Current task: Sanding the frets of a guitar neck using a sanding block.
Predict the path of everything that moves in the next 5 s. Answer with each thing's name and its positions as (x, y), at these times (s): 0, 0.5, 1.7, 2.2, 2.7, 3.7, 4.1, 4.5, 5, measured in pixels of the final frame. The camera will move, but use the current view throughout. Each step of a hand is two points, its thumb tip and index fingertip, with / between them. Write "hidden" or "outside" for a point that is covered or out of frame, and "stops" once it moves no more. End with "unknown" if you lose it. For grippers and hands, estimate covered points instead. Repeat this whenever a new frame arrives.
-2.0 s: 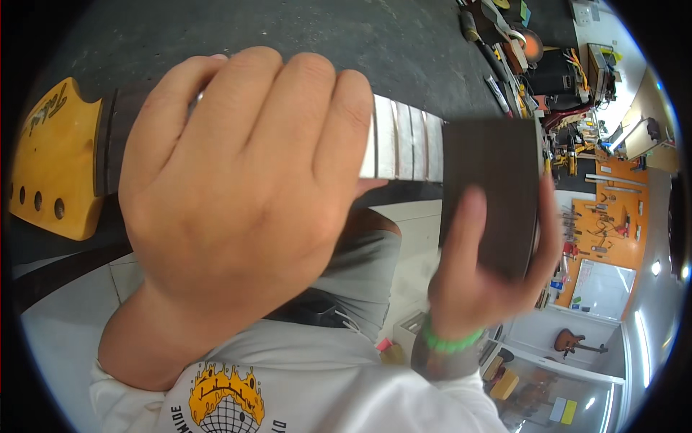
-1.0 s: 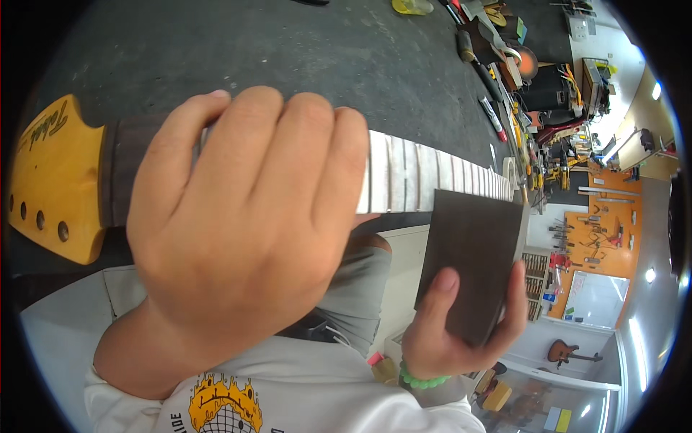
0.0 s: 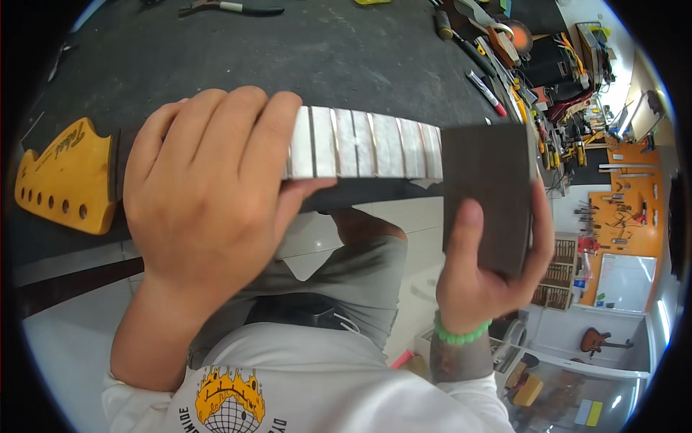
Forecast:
dark gray sanding block: (489, 195) (465, 161) (426, 102) (425, 135) (426, 181) (437, 208) (449, 138) (421, 65) (435, 182)
guitar neck with taped fretboard: (337, 143) (324, 142) (315, 135) (314, 127) (308, 131) (316, 130) (319, 125) (324, 132) (314, 131)
left hand: (304, 167)/(287, 97) (287, 169)/(277, 100) (291, 164)/(266, 105) (290, 161)/(266, 98) (288, 160)/(267, 95) (294, 157)/(271, 91) (294, 158)/(277, 93) (300, 158)/(279, 94) (291, 160)/(265, 95)
right hand: (468, 202)/(540, 183) (458, 229)/(498, 133) (415, 185)/(414, 92) (398, 184)/(414, 89) (384, 192)/(419, 106) (406, 236)/(422, 172) (414, 199)/(445, 120) (382, 81)/outside (410, 231)/(427, 121)

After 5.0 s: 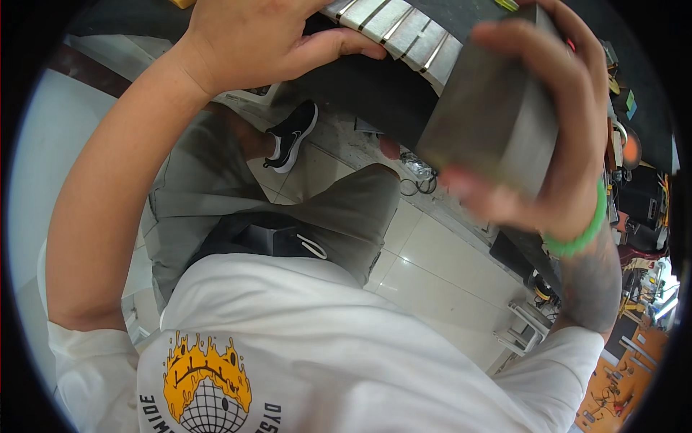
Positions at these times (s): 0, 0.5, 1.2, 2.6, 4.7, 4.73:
dark gray sanding block: (492, 108) (526, 73) (496, 119) (528, 45) (515, 96) (530, 72)
left hand: (370, 46)/outside (386, 54)/outside (378, 47)/outside (381, 49)/outside (376, 62)/outside (376, 60)/outside
right hand: (440, 171)/(499, 28) (483, 91)/(533, 10) (460, 131)/outside unknown

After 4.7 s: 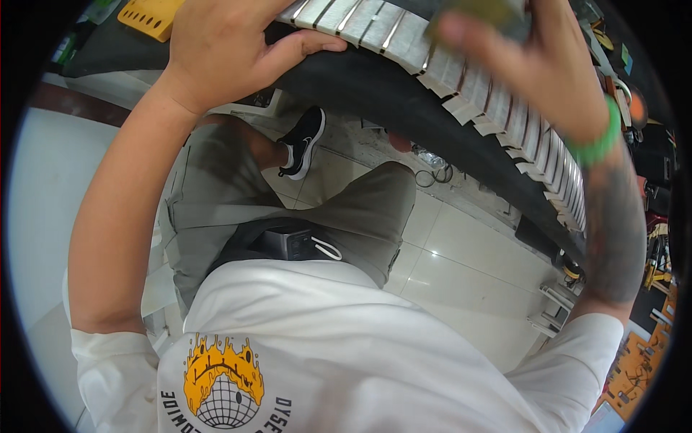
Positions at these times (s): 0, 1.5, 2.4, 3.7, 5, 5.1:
dark gray sanding block: (478, 17) (466, 61) (469, 41) (517, 251) (559, 289) (557, 281)
guitar neck with taped fretboard: (361, 21) hidden (357, 20) (366, 51) (363, 58) (372, 79)
right hand: (449, 39)/outside (420, 116)/outside (444, 41)/outside (468, 255)/(592, 48) (444, 331)/(651, 225) (446, 318)/(649, 228)

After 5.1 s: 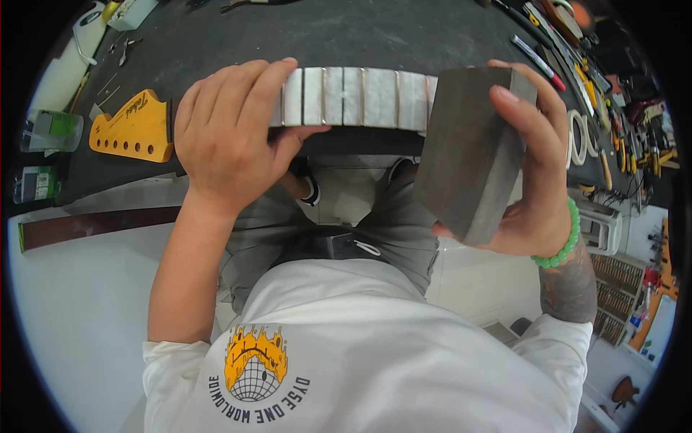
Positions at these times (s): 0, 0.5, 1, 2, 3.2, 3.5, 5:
dark gray sanding block: (474, 152) (430, 88) (427, 119) (512, 146) (428, 105) (421, 97) (422, 60)
guitar neck with taped fretboard: (327, 96) (338, 106) (331, 109) (319, 109) (320, 105) (319, 106) (322, 113)
left hand: (313, 111)/(288, 59) (318, 130)/(291, 68) (315, 131)/(287, 73) (306, 130)/(283, 76) (309, 126)/(278, 77) (309, 129)/(278, 79) (308, 141)/(274, 84)
right hand: (435, 223)/(486, 77) (415, 173)/(407, 13) (421, 183)/(395, 49) (484, 201)/(558, 41) (421, 114)/(451, 57) (421, 104)/(448, 44) (421, 62)/(433, 11)

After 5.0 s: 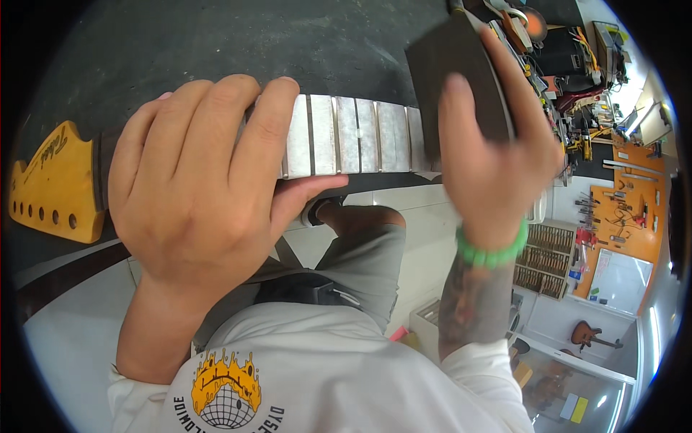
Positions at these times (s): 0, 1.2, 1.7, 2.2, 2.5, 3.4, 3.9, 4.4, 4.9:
dark gray sanding block: (460, 89) (463, 220) (430, 271) (446, 271) (448, 261) (457, 203) (457, 214) (458, 220) (462, 219)
guitar neck with taped fretboard: (337, 134) (325, 131) (314, 123) (341, 122) (308, 113) (309, 131) (315, 141) (320, 148) (327, 156)
left hand: (311, 169)/(272, 86) (303, 158)/(274, 83) (302, 150)/(278, 76) (340, 158)/(341, 39) (329, 146)/(318, 74) (335, 154)/(320, 87) (333, 164)/(312, 96) (330, 169)/(306, 99) (318, 163)/(301, 100)
right hand: (459, 91)/(487, 43) (461, 190)/(506, 145) (421, 274)/(467, 241) (425, 278)/(476, 258) (427, 267)/(483, 244) (449, 185)/(494, 139) (454, 194)/(500, 149) (450, 209)/(498, 156) (455, 212)/(503, 157)

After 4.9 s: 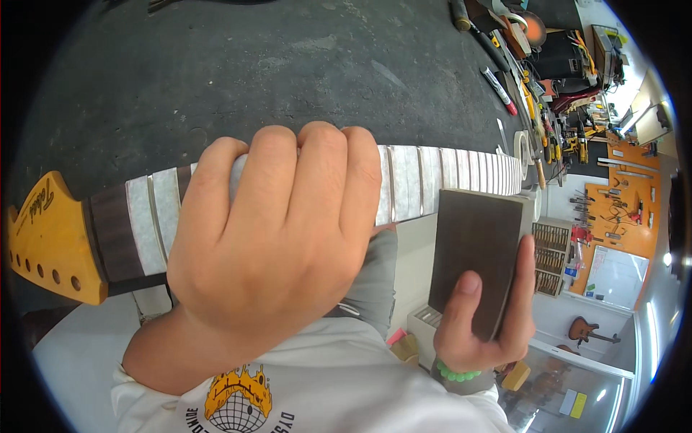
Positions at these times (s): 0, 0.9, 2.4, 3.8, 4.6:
dark gray sanding block: (480, 258) (479, 245) (475, 210) (481, 200) (526, 198)
guitar neck with taped fretboard: (348, 191) (349, 189) (322, 166) (324, 157) (338, 155)
left hand: (337, 195)/(323, 134) (332, 198)/(325, 138) (345, 187)/(332, 122) (351, 191)/(340, 129) (347, 183)/(335, 123)
right hand: (473, 249)/(523, 200) (478, 237)/(521, 186) (467, 215)/(518, 170) (481, 183)/(515, 137) (521, 183)/(557, 152)

